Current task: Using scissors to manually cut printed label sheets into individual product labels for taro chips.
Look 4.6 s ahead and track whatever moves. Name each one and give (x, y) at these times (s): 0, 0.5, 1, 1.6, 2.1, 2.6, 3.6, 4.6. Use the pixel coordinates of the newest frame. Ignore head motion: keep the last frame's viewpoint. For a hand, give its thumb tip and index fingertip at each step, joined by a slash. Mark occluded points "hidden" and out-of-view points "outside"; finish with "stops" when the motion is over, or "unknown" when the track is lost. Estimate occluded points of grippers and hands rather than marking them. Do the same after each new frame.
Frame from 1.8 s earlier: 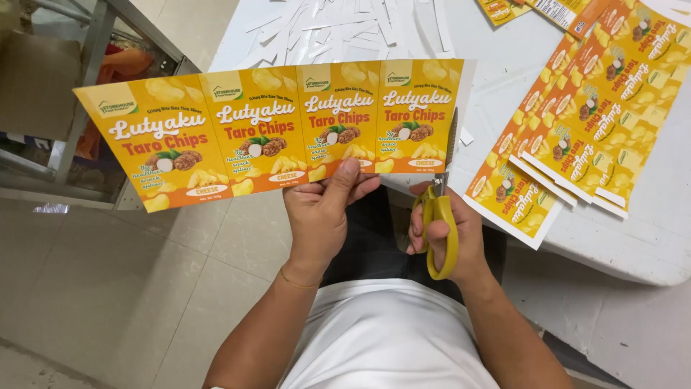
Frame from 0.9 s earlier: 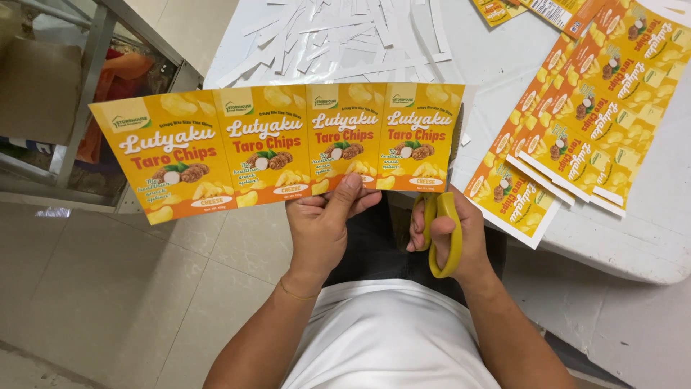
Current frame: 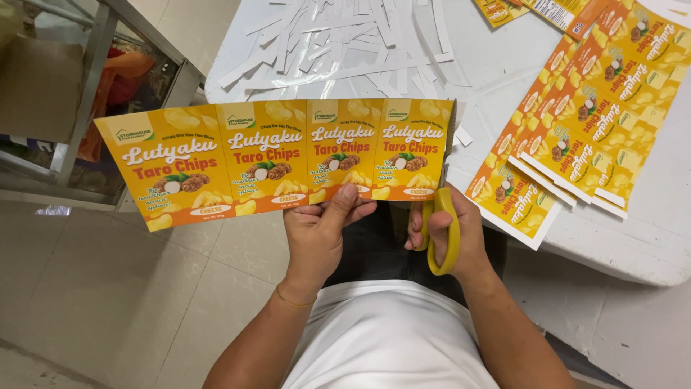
yellow-handled scissors: (441, 197) (427, 172) (492, 171) (565, 132) (578, 128) (583, 126) (592, 124) (634, 133)
yellow taro chips label strip: (289, 156) (270, 143) (265, 133) (427, 66) (417, 72) (437, 88) (422, 127) (452, 125)
thin white paper trim: (457, 130) (444, 120) (444, 120) hidden hidden hidden hidden hidden
left hand: (349, 191)/(349, 181) (332, 175)/(333, 171) (333, 163)/(333, 160) (440, 112)/(435, 108) (430, 114)/(430, 120) (442, 116)/(441, 123) (435, 126)/(449, 83) (464, 216)/(438, 124)
right hand: (440, 217)/(414, 216) (424, 173)/(409, 207) (462, 187)/(460, 161) (512, 149)/(542, 124) (523, 144)/(548, 122) (530, 142)/(553, 122) (536, 137)/(559, 115) (580, 134)/(600, 120)

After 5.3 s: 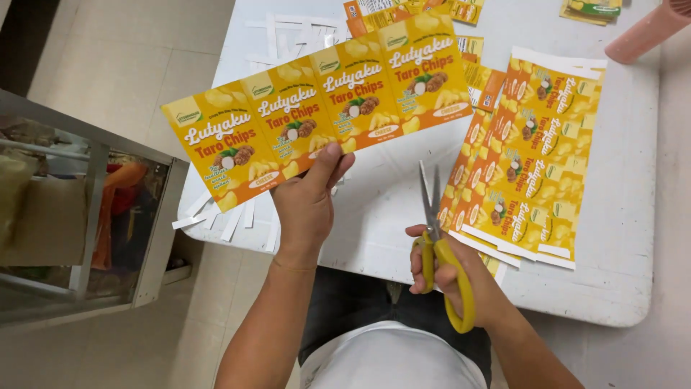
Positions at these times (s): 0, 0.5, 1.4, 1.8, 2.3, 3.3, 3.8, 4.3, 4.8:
yellow-handled scissors: (436, 240) (420, 208) (413, 211) (412, 212) (411, 212) (419, 213) (419, 211) stops
yellow taro chips label strip: (322, 106) (333, 123) (331, 138) (331, 139) (330, 139) (345, 155) (346, 156) (350, 168) (349, 169)
single taro chips label: hidden hidden hidden hidden hidden (447, 136) (446, 136) (445, 151) (444, 151)
left hand: (333, 146)/(320, 134) (339, 163)/(329, 155) (338, 179)/(332, 170) (339, 181)/(333, 172) (337, 178)/(330, 167) (350, 192)/(344, 185) (350, 192)/(346, 185) (355, 197)/(351, 195) (356, 201)/(352, 195)
right hand: (445, 270)/(407, 234) (421, 238)/(394, 208) (417, 241)/(387, 207) (417, 241)/(388, 211) (411, 242)/(389, 213) (419, 234)/(393, 212) (414, 235)/(397, 212) (422, 227)/(400, 226) (414, 221)/(405, 226)

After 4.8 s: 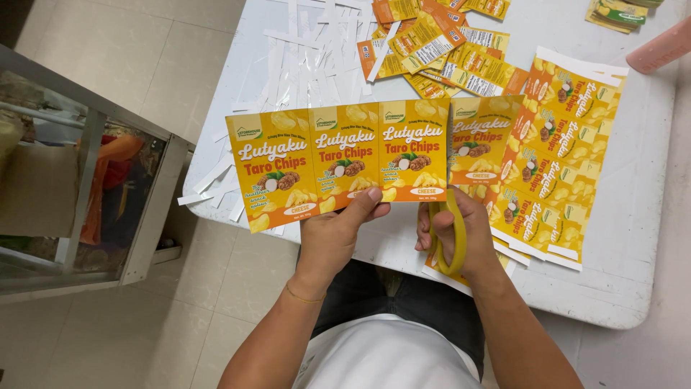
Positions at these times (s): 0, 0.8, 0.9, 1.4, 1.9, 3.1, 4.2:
yellow-handled scissors: (447, 202) (429, 179) (436, 179) (469, 193) (416, 253) (412, 227) (413, 229)
yellow taro chips label strip: (376, 155) (324, 160) (334, 177) (366, 157) (355, 126) (374, 139) (375, 139)
single taro chips label: (483, 143) (449, 43) (455, 15) (463, 13) (463, 13) hidden hidden
left hand: (382, 188)/(374, 182) (359, 182)/(354, 182) (360, 210)/(354, 208) (355, 186)/(359, 187) (349, 167)/(368, 175) (366, 178)/(390, 184) (367, 182)/(391, 187)
right hand: (440, 213)/(424, 217) (408, 188)/(415, 200) (404, 200)/(417, 203) (457, 205)/(441, 202) (427, 290)/(390, 245) (417, 258)/(388, 237) (411, 261)/(393, 246)

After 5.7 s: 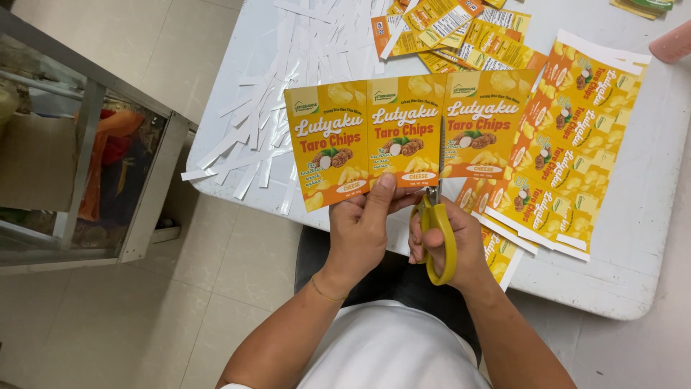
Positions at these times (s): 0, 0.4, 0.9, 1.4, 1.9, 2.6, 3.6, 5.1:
yellow-handled scissors: (433, 206) (443, 210) (443, 209) (451, 198) (447, 176) (467, 196) (430, 219) (426, 218)
yellow taro chips label strip: (406, 132) (411, 150) (414, 150) (379, 160) (365, 142) (398, 123) (436, 122) (430, 126)
single taro chips label: (485, 124) (488, 144) (491, 145) (485, 143) (475, 33) (473, 25) stops
left hand: (395, 170)/(415, 183) (403, 189)/(425, 207) (404, 191)/(426, 208) (406, 194)/(428, 211) (386, 177)/(405, 194) (373, 165)/(381, 168) (404, 169)/(408, 172) (403, 168)/(406, 175)
right hand: (429, 238)/(414, 227) (447, 232)/(415, 218) (440, 235)/(419, 218) (452, 226)/(421, 219) (425, 195)/(423, 191) (476, 231)/(438, 190) (439, 255)/(403, 222) (431, 244)/(400, 221)

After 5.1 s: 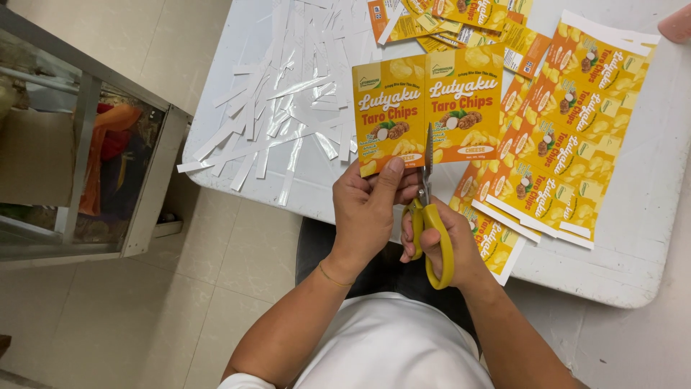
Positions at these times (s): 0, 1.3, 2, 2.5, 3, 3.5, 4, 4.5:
right hand: (429, 232)/(398, 210) (424, 230)/(400, 213) (425, 226)/(407, 221) (424, 230)/(406, 224) (421, 231)/(401, 213) stops

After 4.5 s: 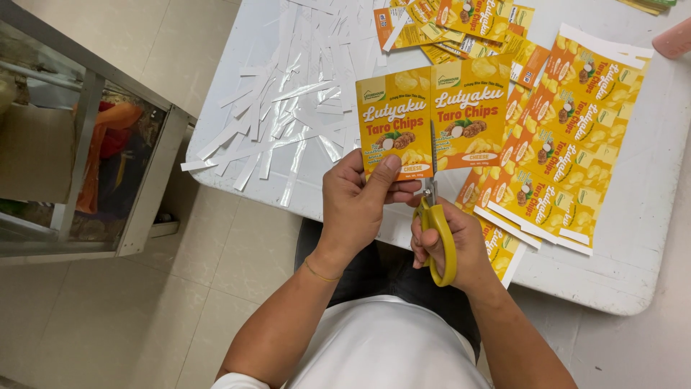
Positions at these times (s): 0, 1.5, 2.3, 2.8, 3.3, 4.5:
yellow-handled scissors: (431, 205) (436, 215) (441, 219) (447, 217) (445, 208) (614, 244)
yellow taro chips label strip: (432, 120) (406, 156) (409, 166) (412, 174) (408, 166) (436, 66)
single taro chips label: hidden (475, 145) (477, 153) (481, 161) (474, 155) (475, 75)
left hand: (397, 154)/(400, 160) (409, 151)/(410, 157) (414, 160)/(413, 167) (416, 169)/(415, 177) (411, 162)/(409, 170) (435, 72)/(393, 58)
right hand: (423, 235)/(405, 212) (429, 241)/(417, 235) (433, 242)/(413, 224) (439, 235)/(421, 237) (434, 225)/(417, 230) (630, 266)/(570, 228)

